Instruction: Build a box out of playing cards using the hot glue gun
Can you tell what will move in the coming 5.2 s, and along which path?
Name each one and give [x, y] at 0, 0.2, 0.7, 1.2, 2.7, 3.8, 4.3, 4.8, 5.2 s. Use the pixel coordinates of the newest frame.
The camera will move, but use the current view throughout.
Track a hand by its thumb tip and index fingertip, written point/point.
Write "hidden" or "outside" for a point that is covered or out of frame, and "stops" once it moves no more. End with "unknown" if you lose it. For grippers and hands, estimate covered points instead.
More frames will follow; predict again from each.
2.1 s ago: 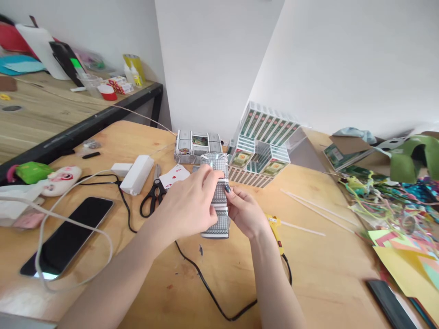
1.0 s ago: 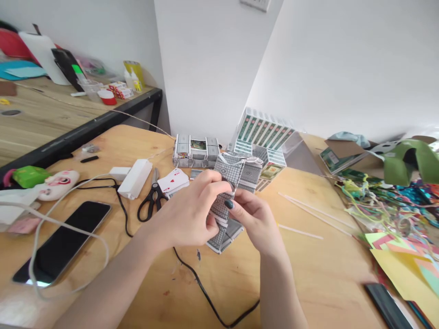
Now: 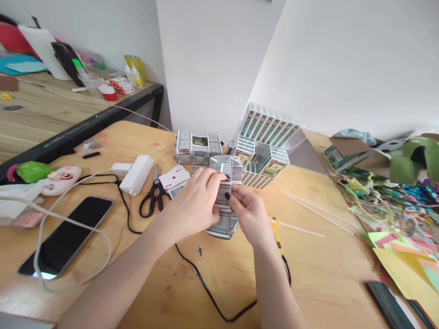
gray patterned playing-card box under construction: [224, 196] [223, 196] [213, 185] [219, 183] [216, 184] [217, 185] [217, 185] [216, 186] [222, 185]
left hand: [210, 203]/[225, 183] [211, 204]/[226, 184] [206, 196]/[216, 173] [213, 190]/[218, 175] [204, 196]/[206, 178] [211, 192]/[212, 177] [211, 194]/[210, 177] [210, 197]/[209, 177] [217, 191]/[215, 172]
right hand: [226, 195]/[222, 185] [224, 209]/[226, 181] [217, 202]/[219, 179] [226, 194]/[225, 179] [224, 200]/[218, 184] [229, 198]/[222, 182] [227, 199]/[221, 182] [226, 200]/[219, 184] [233, 195]/[226, 177]

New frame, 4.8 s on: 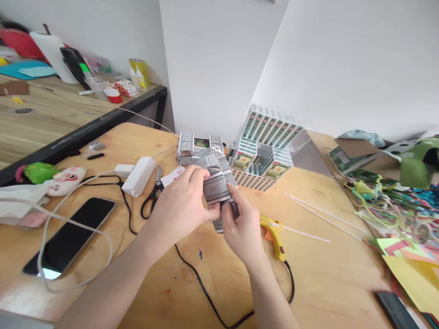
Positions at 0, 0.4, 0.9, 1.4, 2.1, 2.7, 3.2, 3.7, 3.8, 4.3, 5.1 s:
gray patterned playing-card box under construction: [217, 189] [222, 188] [226, 182] [219, 209] [218, 221] [215, 219] [219, 218] [225, 198] [222, 194] [221, 186] [222, 182]
left hand: [211, 200]/[209, 180] [218, 194]/[216, 175] [229, 218]/[211, 182] [206, 233]/[209, 194] [212, 198]/[221, 183] [212, 193]/[218, 171] [201, 187]/[203, 154] [215, 179]/[220, 168] [213, 177]/[217, 164] [208, 181]/[212, 159] [224, 206]/[227, 192]
right hand: [226, 203]/[220, 187] [233, 199]/[227, 180] [235, 200]/[236, 184] [227, 195]/[225, 187] [221, 211]/[213, 197] [223, 201]/[216, 191] [246, 196]/[237, 185] [259, 183]/[247, 181] [258, 183]/[244, 181] [242, 201]/[243, 179] [225, 199]/[239, 185]

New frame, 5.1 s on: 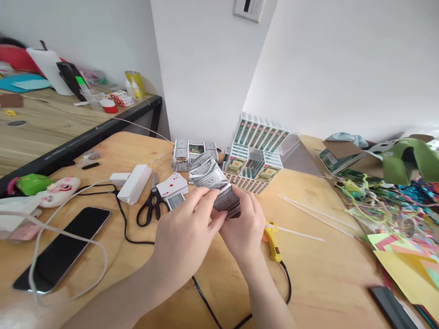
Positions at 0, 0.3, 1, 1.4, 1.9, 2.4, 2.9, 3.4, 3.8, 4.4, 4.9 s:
gray patterned playing-card box under construction: [215, 186] [210, 188] [203, 197] [211, 202] [215, 202] [215, 202] [214, 201] [207, 224] [212, 225] [214, 221] [212, 225]
left hand: [217, 208]/[219, 195] [213, 208]/[211, 194] [213, 208]/[204, 200] [210, 211]/[203, 200] [212, 210]/[205, 198] [212, 212]/[210, 199] [210, 208]/[209, 195] [197, 229]/[199, 213] [207, 223]/[209, 211] [209, 225]/[213, 203] [209, 228]/[210, 207]
right hand: [219, 201]/[231, 188] [217, 202]/[225, 187] [216, 211]/[211, 189] [220, 215]/[214, 190] [228, 209]/[216, 192] [227, 205]/[217, 192] [227, 204]/[217, 191] [218, 232]/[206, 205] [221, 227]/[215, 205] [225, 227]/[215, 205] [223, 230]/[213, 210]

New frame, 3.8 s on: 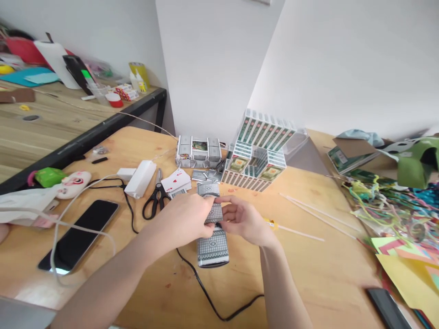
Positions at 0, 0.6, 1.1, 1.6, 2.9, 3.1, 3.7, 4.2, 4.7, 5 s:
left hand: [207, 222]/[209, 210] [209, 224]/[214, 202] [208, 226]/[211, 205] [212, 224]/[212, 212] [205, 223]/[211, 212] [205, 223]/[211, 216] [209, 223]/[212, 217] [208, 225]/[213, 209] [206, 225]/[211, 219] [206, 224]/[210, 221]
right hand: [220, 227]/[215, 205] [224, 226]/[216, 204] [223, 228]/[213, 208] [221, 227]/[216, 211] [221, 226]/[217, 210] [221, 226]/[217, 212] [223, 227]/[222, 207] [223, 227]/[222, 211] stops

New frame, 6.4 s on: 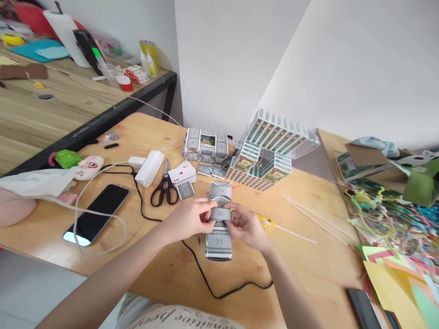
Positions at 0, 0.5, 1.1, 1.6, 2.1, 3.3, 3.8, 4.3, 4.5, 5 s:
gray patterned playing-card box under construction: [219, 221] [221, 221] [223, 221] [222, 219] [214, 219] [214, 217] [213, 215] [214, 214] [214, 210] [213, 203]
left hand: [212, 223]/[209, 220] [213, 223]/[220, 206] [211, 221]/[218, 208] [212, 248]/[218, 230] [202, 249]/[209, 229] [203, 253]/[211, 223] [204, 251]/[211, 223] [207, 248]/[214, 220] [207, 244]/[214, 217] [211, 238]/[214, 213]
right hand: [225, 225]/[224, 209] [227, 224]/[227, 210] [231, 223]/[230, 207] [235, 228]/[237, 217] [221, 231]/[211, 225] [217, 257]/[216, 220] [222, 253]/[219, 216] [223, 248]/[222, 217] [221, 243]/[222, 215] [222, 237]/[224, 215]

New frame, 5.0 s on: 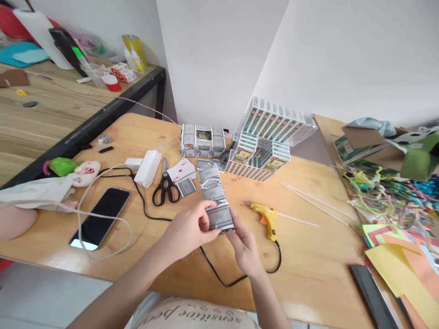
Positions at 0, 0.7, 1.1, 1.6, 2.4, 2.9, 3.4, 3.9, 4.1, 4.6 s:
left hand: [215, 231]/[216, 207] [218, 234]/[214, 213] [215, 235]/[215, 216] [210, 235]/[211, 216] [210, 233]/[212, 215] [210, 231]/[212, 218] [215, 233]/[210, 228] [216, 232]/[212, 228] [214, 231]/[212, 226] [215, 229]/[215, 218]
right hand: [226, 228]/[226, 207] [225, 232]/[224, 209] [224, 233]/[224, 209] [223, 235]/[221, 210] [222, 236]/[221, 210] [222, 232]/[221, 207] [225, 233]/[224, 206] stops

